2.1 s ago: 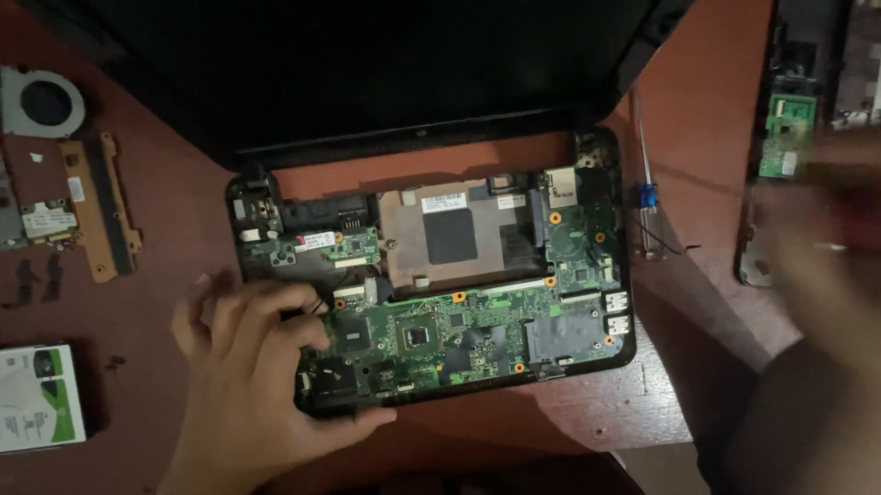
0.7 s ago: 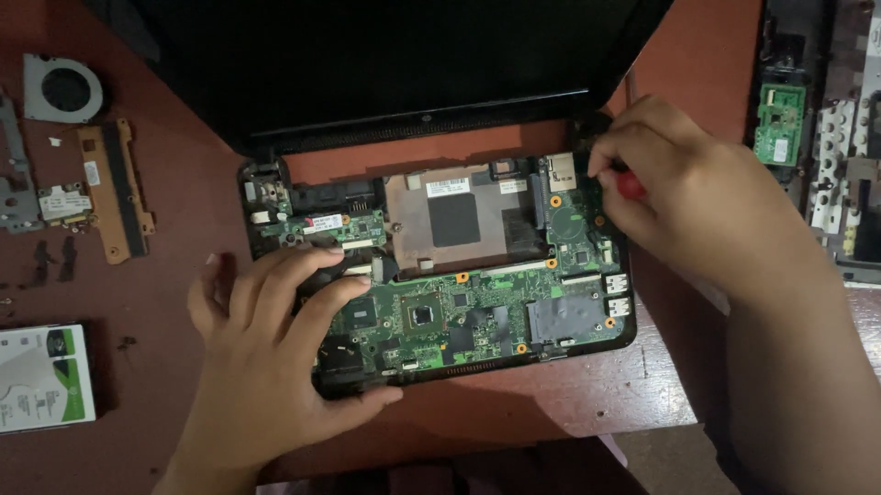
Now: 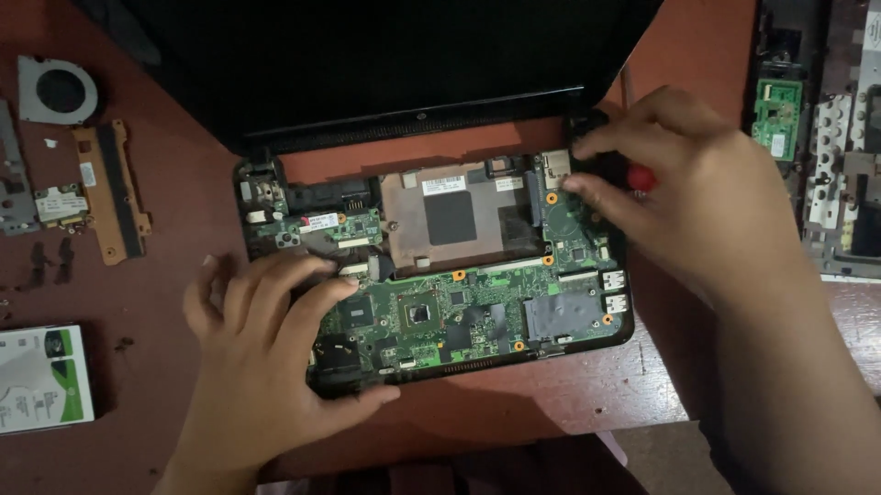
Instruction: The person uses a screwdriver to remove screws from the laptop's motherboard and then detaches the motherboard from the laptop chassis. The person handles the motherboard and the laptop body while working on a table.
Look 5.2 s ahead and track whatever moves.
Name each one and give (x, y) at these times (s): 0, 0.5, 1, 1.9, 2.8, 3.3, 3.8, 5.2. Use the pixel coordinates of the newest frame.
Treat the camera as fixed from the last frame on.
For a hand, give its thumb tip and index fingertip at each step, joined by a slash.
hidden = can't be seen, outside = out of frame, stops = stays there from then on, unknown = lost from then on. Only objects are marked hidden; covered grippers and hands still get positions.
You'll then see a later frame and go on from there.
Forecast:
yellow screwdriver with red cap: (641, 182) (657, 179) (663, 184) (660, 191) (745, 216) (799, 232) hidden hidden
left hand: (396, 388)/(347, 290) (411, 404)/(361, 276) (469, 355)/(434, 266) (469, 356)/(431, 270) (468, 354)/(431, 275) (490, 415)/(416, 271) (471, 385)/(416, 280) (402, 409)/(294, 309)
right hand: (572, 187)/(586, 152) (631, 181)/(609, 161) (596, 184)/(593, 167) (596, 204)/(588, 181) (746, 112)/(713, 110) (573, 184)/(587, 142) (568, 173)/(590, 155) (530, 265)/(517, 229)

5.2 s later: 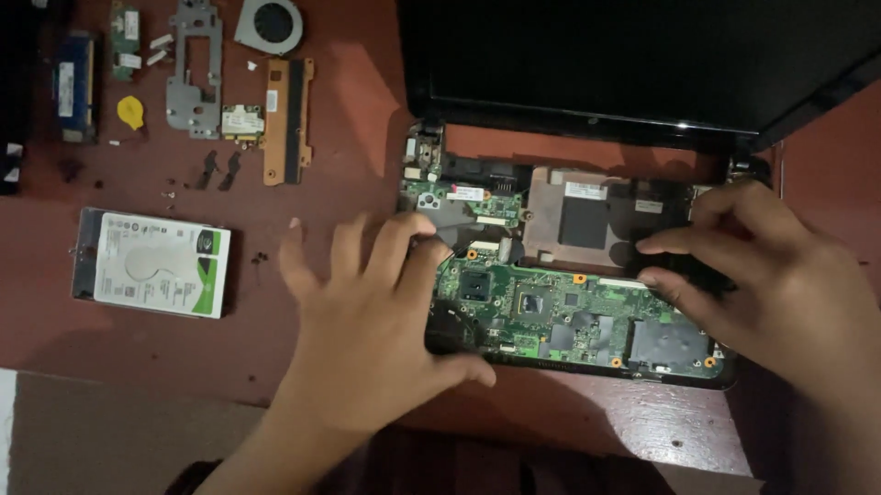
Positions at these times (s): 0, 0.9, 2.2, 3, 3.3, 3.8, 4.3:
yellow screwdriver with red cap: hidden (714, 240) (716, 238) hidden hidden (798, 234) (779, 221)
left hand: (498, 383)/(430, 262) (445, 375)/(428, 277) (452, 349)/(440, 256) (466, 361)/(440, 257) (479, 381)/(439, 264) (490, 383)/(442, 267) (494, 379)/(439, 267)
right hand: (652, 280)/(651, 242) (644, 328)/(649, 271) (644, 328)/(647, 266) (653, 383)/(651, 273) (747, 266)/(769, 241) (733, 241)/(748, 184) (718, 228)/(750, 186)

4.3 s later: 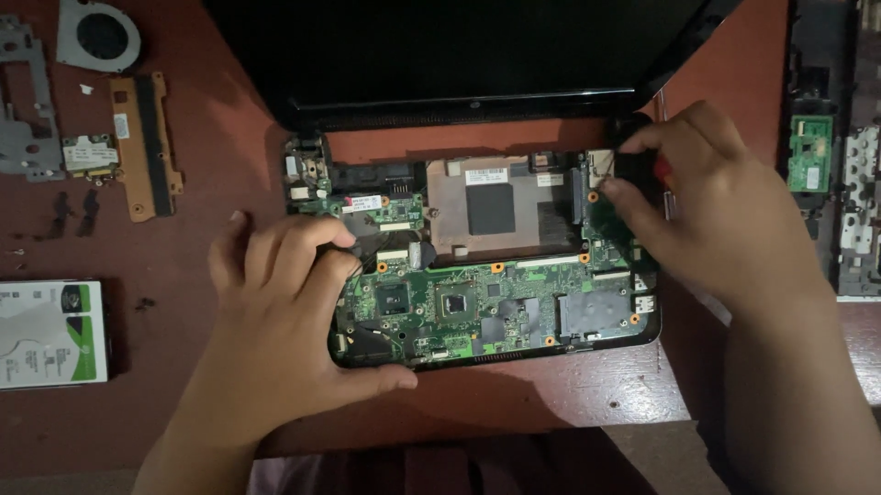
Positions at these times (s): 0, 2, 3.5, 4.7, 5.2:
yellow screwdriver with red cap: (668, 176) (757, 350) (699, 356) hidden hidden
green laptop motherboard: (512, 300) (462, 307) (472, 302) (578, 286) (524, 293)
left hand: (417, 386)/(346, 279) (371, 368)/(333, 261) (384, 358)/(334, 241) (649, 351)/(624, 268) (573, 345)/(524, 246)
right hand: (616, 192)/(638, 147) (714, 349)/(679, 308) (629, 364)/(646, 321) (687, 334)/(675, 301) (656, 328)/(658, 311)

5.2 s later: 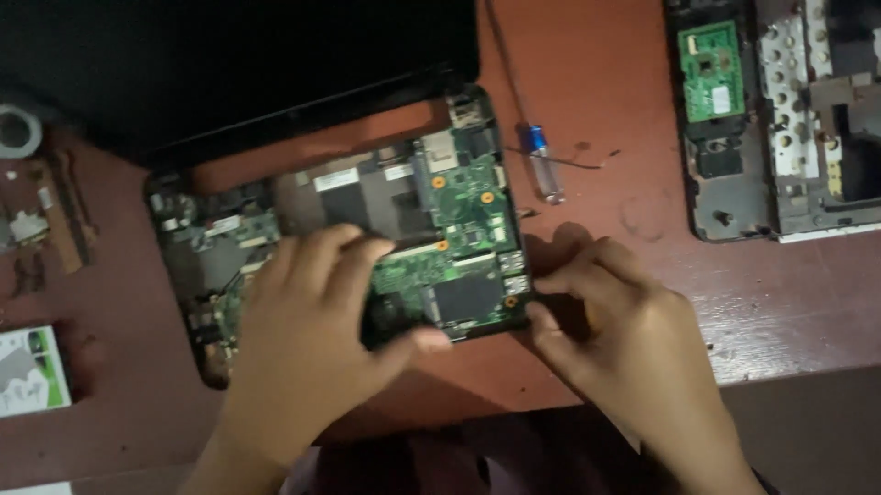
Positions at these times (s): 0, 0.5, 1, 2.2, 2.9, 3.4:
long screwdriver with clear and blue handle: (533, 127) (533, 127) (533, 127) (529, 70) (631, 0) outside
green laptop motherboard: (385, 294) (367, 304) (359, 303) (352, 294) (361, 294) (376, 294)
left hand: (444, 339)/(384, 247) (422, 374)/(351, 257) (385, 380)/(322, 266) (355, 362)/(333, 262) (370, 363)/(341, 260) (388, 366)/(348, 258)
right hand: (540, 310)/(544, 291) (547, 315)/(553, 301) (578, 96)/(580, 32) (559, 109)/(566, 113) outside/(596, 7) (520, 46)/(554, 20)

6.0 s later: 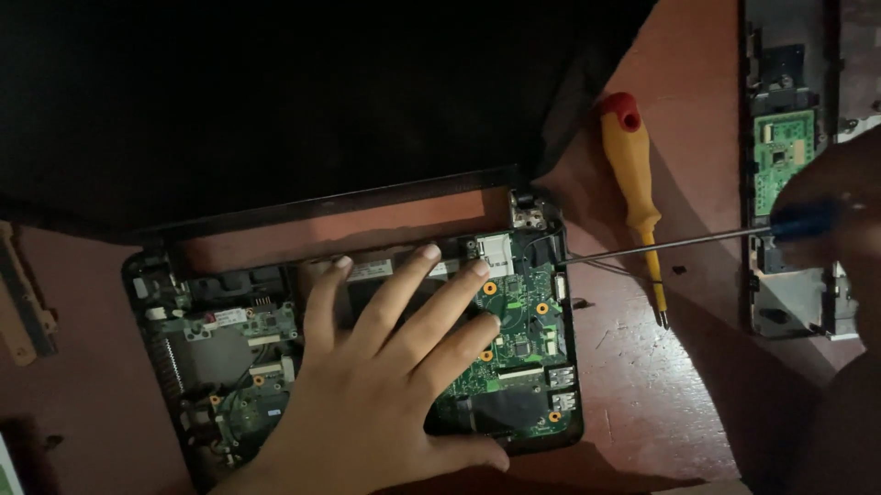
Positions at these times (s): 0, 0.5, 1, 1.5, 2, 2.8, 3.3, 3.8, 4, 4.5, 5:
long screwdriver with clear and blue handle: (771, 228) (798, 214) (740, 153) (740, 213) (819, 265) (804, 280) (774, 223) (747, 174) (709, 160) (711, 143) (711, 150)
green laptop motherboard: (420, 403) (417, 402) (419, 402) (432, 400) (438, 400) (432, 399) (439, 396) (435, 396) (439, 403) (431, 431) (426, 430)
left hand: (511, 463)/(488, 325) (507, 466)/(486, 325) (504, 465)/(488, 322) (522, 457)/(496, 322) (518, 450)/(481, 328) (519, 443)/(479, 330) (515, 442)/(474, 322) (503, 443)/(464, 315) (510, 446)/(467, 312) (478, 349)/(475, 277) (464, 339)/(427, 341)
right hand: (771, 225)/(779, 218) (801, 258)/(823, 254) (811, 71)/(722, 181) (879, 97)/(753, 223) outside/(784, 244) (803, 202)/(725, 270) (876, 175)/(791, 240) (838, 92)/(750, 211) (784, 81)/(748, 107) (744, 69)/(766, 78) (731, 73)/(759, 92)

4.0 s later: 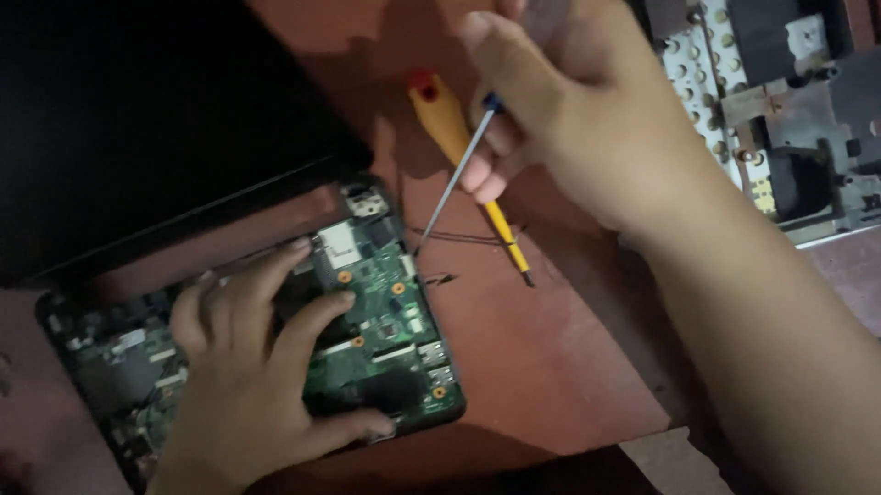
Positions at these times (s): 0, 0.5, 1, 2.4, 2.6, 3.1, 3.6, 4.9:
long screwdriver with clear and blue handle: (489, 114) (510, 97) (503, 104) (493, 101) (493, 100) (454, 169) (433, 172) (405, 223)
green laptop motherboard: (311, 391) (301, 417) (296, 417) (298, 417) (298, 416) (306, 413) (330, 398) (262, 417)
left hand: (392, 425)/(340, 302) (334, 334)/(326, 267) (330, 328)/(283, 334) (325, 322)/(285, 342) (321, 323)/(295, 327) (315, 325)/(315, 324) (442, 380)/(417, 334) (415, 401)/(388, 364)
right hand: (476, 25)/(479, 57) (484, 21)/(511, 24) (474, 28)/(502, 39) (459, 19)/(472, 20) (460, 19)/(472, 22) (401, 77)/(408, 92) (423, 106)/(467, 170) (468, 318)/(414, 275)

